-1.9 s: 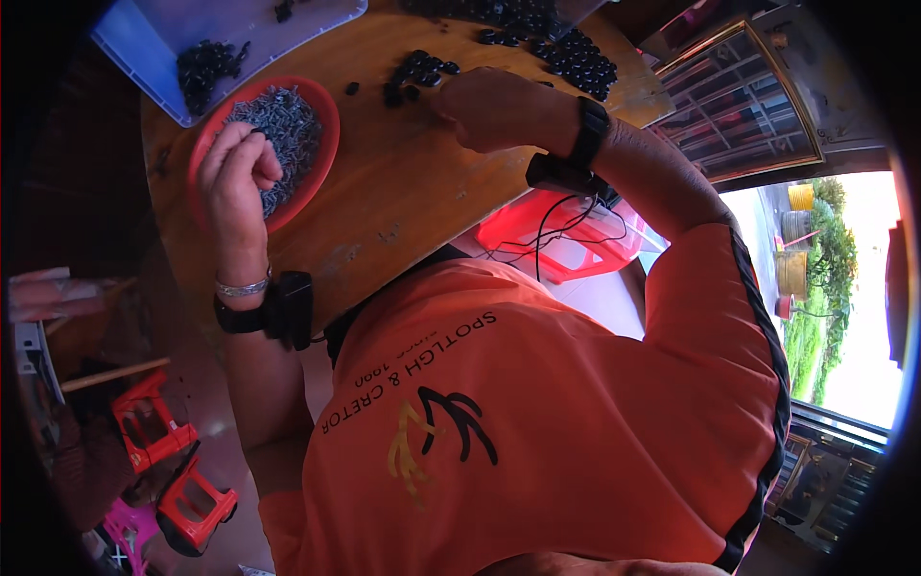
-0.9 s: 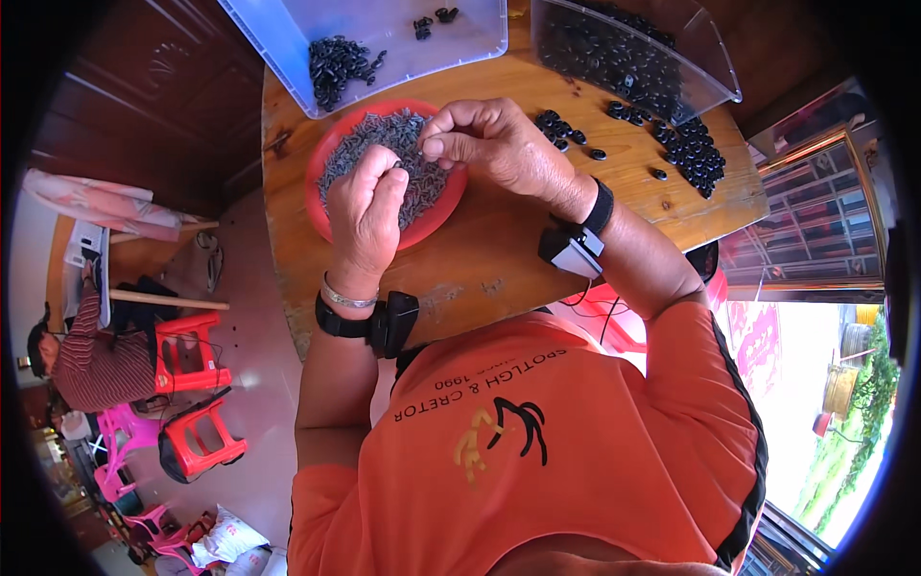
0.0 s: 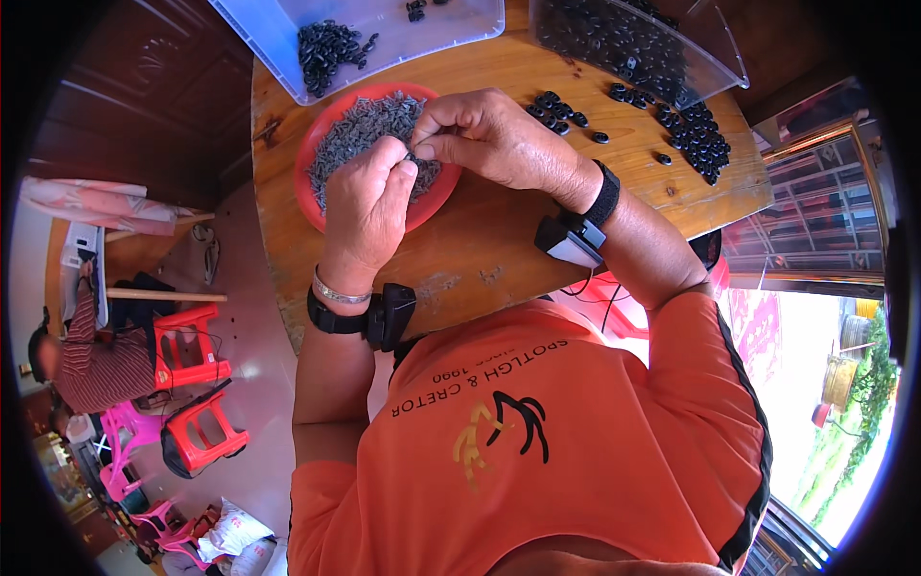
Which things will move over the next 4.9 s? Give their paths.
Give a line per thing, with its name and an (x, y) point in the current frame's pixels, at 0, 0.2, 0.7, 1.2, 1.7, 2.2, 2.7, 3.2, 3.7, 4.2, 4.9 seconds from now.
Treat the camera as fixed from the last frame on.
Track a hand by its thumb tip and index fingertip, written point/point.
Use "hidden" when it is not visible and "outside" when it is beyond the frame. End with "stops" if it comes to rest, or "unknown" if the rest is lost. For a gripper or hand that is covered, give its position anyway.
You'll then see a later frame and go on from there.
small black plastic insert: (409, 157) (408, 156) (377, 146) (387, 147) (412, 155) (397, 149) (389, 149) (402, 155) (416, 158) (401, 153) (405, 155)
black oval plastic shell: hidden hidden hidden (514, 91) (420, 145) (413, 148) (424, 131) (426, 138) (417, 137) (421, 124) (416, 134)
left hand: (410, 163)/(403, 168) (411, 163)/(406, 171) (382, 151)/(385, 160) (388, 153)/(392, 163) (405, 156)/(420, 166) (387, 153)/(401, 158) (387, 153)/(396, 165) (401, 160)/(402, 174) (414, 162)/(419, 172) (403, 157)/(404, 170) (405, 160)/(403, 176)
right hand: (425, 150)/(423, 145) (424, 154)/(423, 148) (513, 87)/(509, 83) (524, 97)/(515, 86) (438, 147)/(413, 134) (422, 149)/(407, 148) (437, 129)/(416, 122) (439, 131)/(414, 126) (431, 131)/(416, 125) (435, 122)/(425, 116) (431, 135)/(421, 127)

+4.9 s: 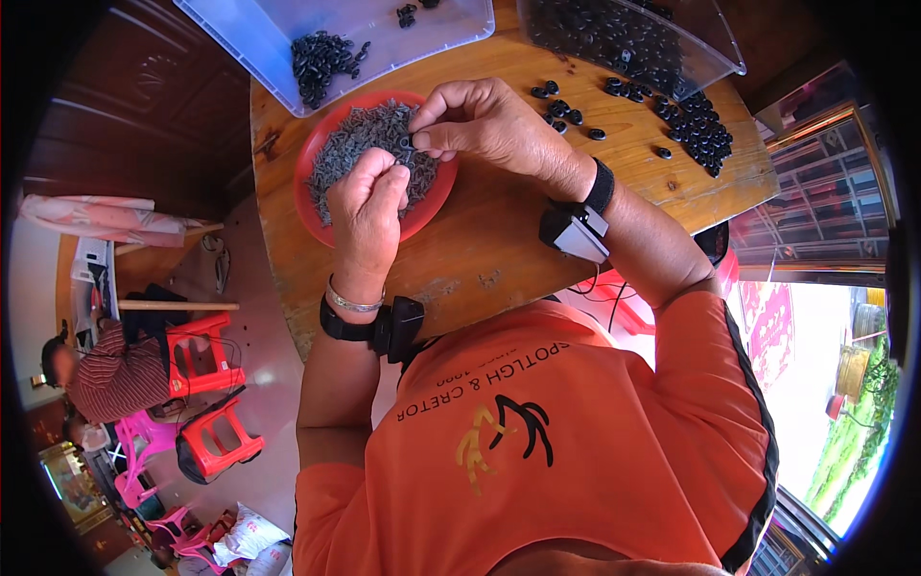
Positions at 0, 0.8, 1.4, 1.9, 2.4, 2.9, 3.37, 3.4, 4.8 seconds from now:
black oval plastic shell: (407, 141) (401, 154) (410, 157) (407, 160) (398, 161) hidden hidden hidden hidden
left hand: (399, 167)/(397, 183) (398, 166)/(400, 182) (409, 167)/(407, 185) (396, 164)/(410, 180) (396, 161)/(417, 173) (352, 149)/(369, 167) (364, 150)/(378, 170) (373, 146)/(386, 168) (413, 139)/(420, 144)
right hand: (422, 141)/(412, 134) (416, 155)/(408, 150) (424, 159)/(412, 151) (417, 178)/(399, 155) (424, 174)/(401, 155) (468, 73)/(465, 56) (514, 73)/(520, 64) (512, 74)/(519, 66) (434, 116)/(420, 112)

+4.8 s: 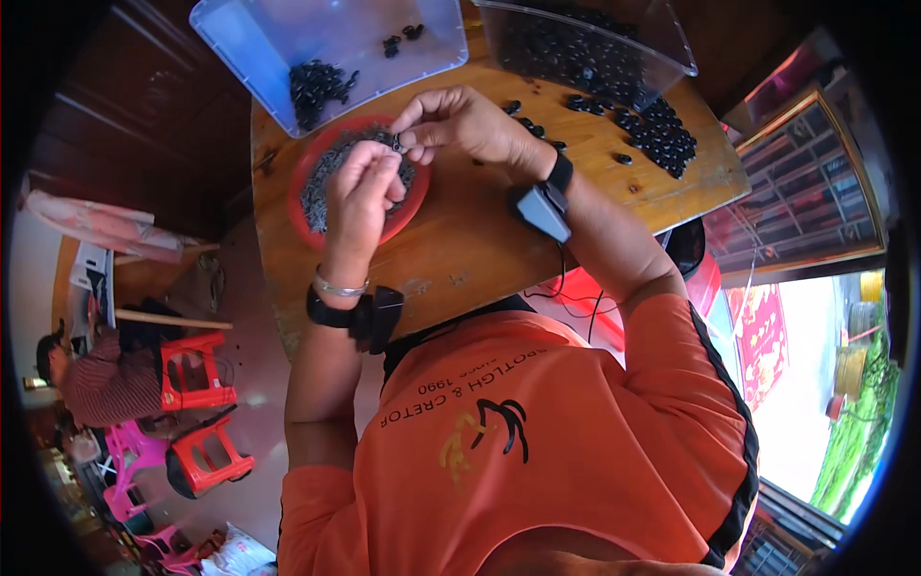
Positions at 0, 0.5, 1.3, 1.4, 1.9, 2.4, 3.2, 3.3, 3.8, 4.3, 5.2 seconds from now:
small black plastic insert: (397, 143) (383, 159) (328, 150) (329, 153) (345, 157) (365, 163) (369, 168) (369, 166) (358, 162) (364, 163) (372, 167)
left hand: (389, 154)/(396, 159) (381, 163)/(382, 168) (328, 152)/(334, 154) (332, 153)/(337, 157) (346, 160)/(351, 166) (366, 167)/(363, 168) (372, 172)/(369, 177) (372, 171)/(368, 175) (361, 167)/(364, 172) (365, 168)/(368, 176) (370, 173)/(374, 177)
right hand: (408, 135)/(397, 132) (395, 160)/(389, 155) (382, 178)/(377, 169) (382, 170)/(373, 162) (382, 150)/(371, 151) (387, 143)/(380, 140) (381, 161)/(377, 154) (382, 160)/(376, 152) (478, 91)/(479, 84) (478, 146)/(481, 136) (478, 113)/(468, 100)

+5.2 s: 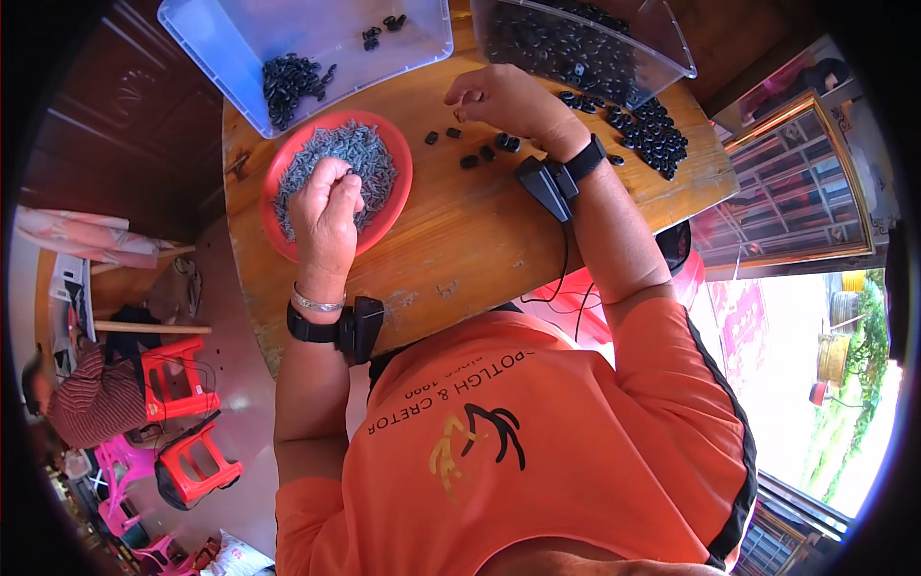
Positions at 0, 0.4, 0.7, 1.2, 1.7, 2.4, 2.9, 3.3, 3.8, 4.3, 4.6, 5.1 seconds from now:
small black plastic insert: (351, 171) (350, 171) (347, 168) (340, 169) (338, 173) (330, 168) (334, 171) (340, 167) (347, 169) (347, 172) (346, 173) hidden
black oval plastic shell: hidden (480, 150) (471, 142) (342, 155) (346, 164) (349, 163) (349, 161) (355, 145) (354, 151) (352, 161) (351, 166) (354, 170)
left hand: (350, 177)/(353, 181) (350, 176)/(353, 182) (347, 175)/(351, 181) (337, 171)/(353, 176) (326, 177)/(342, 177) (322, 171)/(335, 170) (324, 174)/(339, 175) (337, 172)/(343, 178) (347, 174)/(348, 180) (346, 175)/(348, 184) (346, 175)/(349, 188) (346, 169)/(357, 183)
right hand: (464, 110)/(453, 96) (487, 157)/(482, 143) (477, 147)/(470, 134) (361, 160)/(343, 147) (362, 165)/(343, 156) (360, 166)/(345, 154) (364, 168)/(340, 152) (372, 146)/(356, 136) (372, 152)/(356, 142) (367, 163)/(353, 152) (364, 175)/(352, 158) (363, 192)/(353, 169)

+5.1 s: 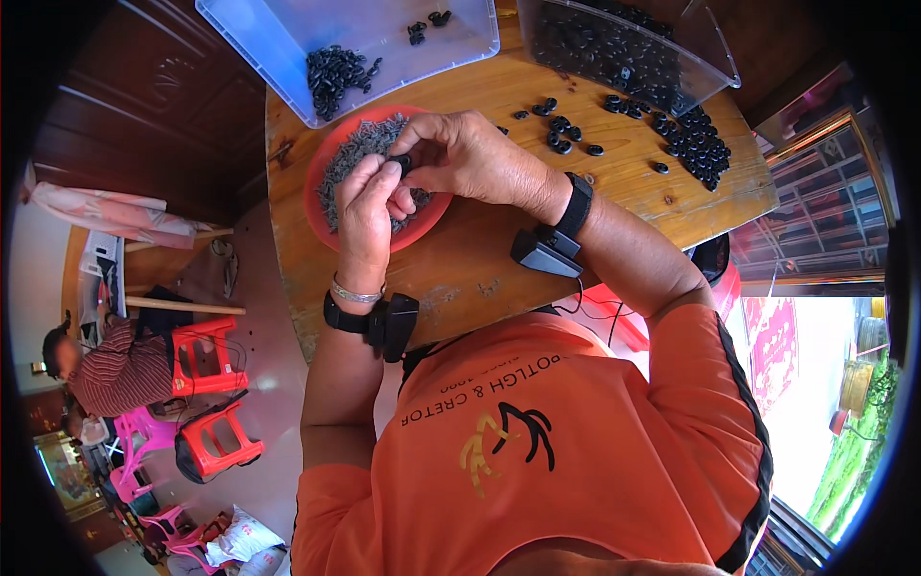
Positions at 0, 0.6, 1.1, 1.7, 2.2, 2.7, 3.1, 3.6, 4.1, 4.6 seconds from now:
small black plastic insert: hidden hidden hidden hidden (458, 129) (416, 163) (348, 152) (357, 152) (363, 155) (365, 155)
left hand: (393, 162)/(404, 177) (384, 160)/(406, 169) (383, 161)/(408, 172) (381, 159)/(398, 172) (403, 165)/(414, 175) (419, 169)/(424, 180) (349, 155)/(363, 160) (356, 153)/(366, 165) (364, 156)/(373, 167) (367, 159)/(376, 169)
right hand: (410, 186)/(400, 163) (411, 182)/(396, 158) (409, 172)/(400, 155) (507, 114)/(508, 105) (473, 131)/(471, 127) (430, 168)/(428, 160) (424, 175)/(417, 163) (408, 161)/(401, 155) (412, 150)/(397, 142) (410, 159)/(399, 145)

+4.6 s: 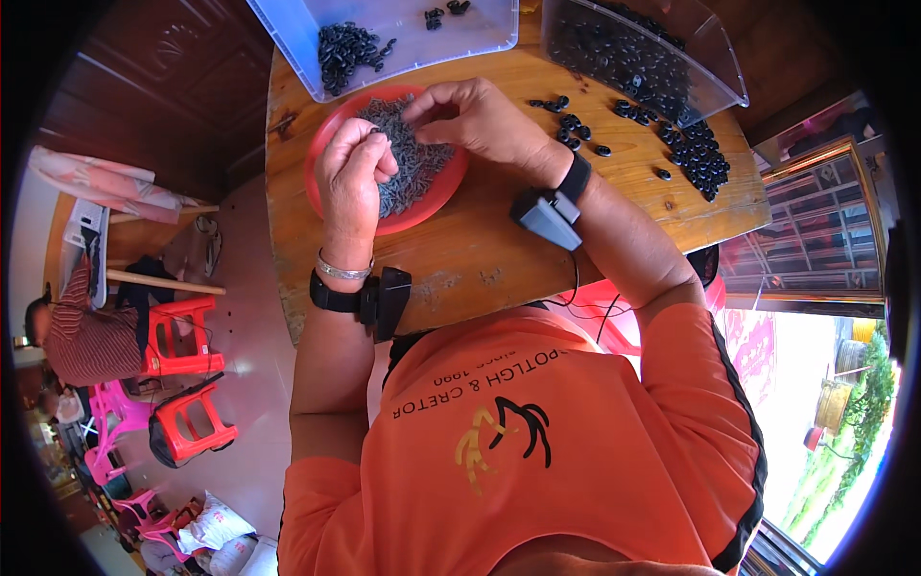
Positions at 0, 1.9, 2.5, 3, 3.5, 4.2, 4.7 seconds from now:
small black plastic insert: (376, 131) (388, 135) (398, 139) (397, 140) (386, 137) (393, 134) (400, 136)
small metal spring: hidden (406, 109) (399, 130) (400, 136) hidden hidden hidden
left hand: (377, 134)/(385, 146) (388, 137)/(393, 150) (396, 144)/(395, 151) (396, 148)/(396, 151) (390, 143)/(391, 154) (392, 141)/(395, 153) (396, 140)/(408, 146)
right hand: (419, 140)/(408, 125) (411, 122)/(405, 125) (407, 130)/(409, 127) (410, 133)/(412, 131) (428, 119)/(425, 109) (554, 104)/(555, 101) (461, 88)/(449, 85)

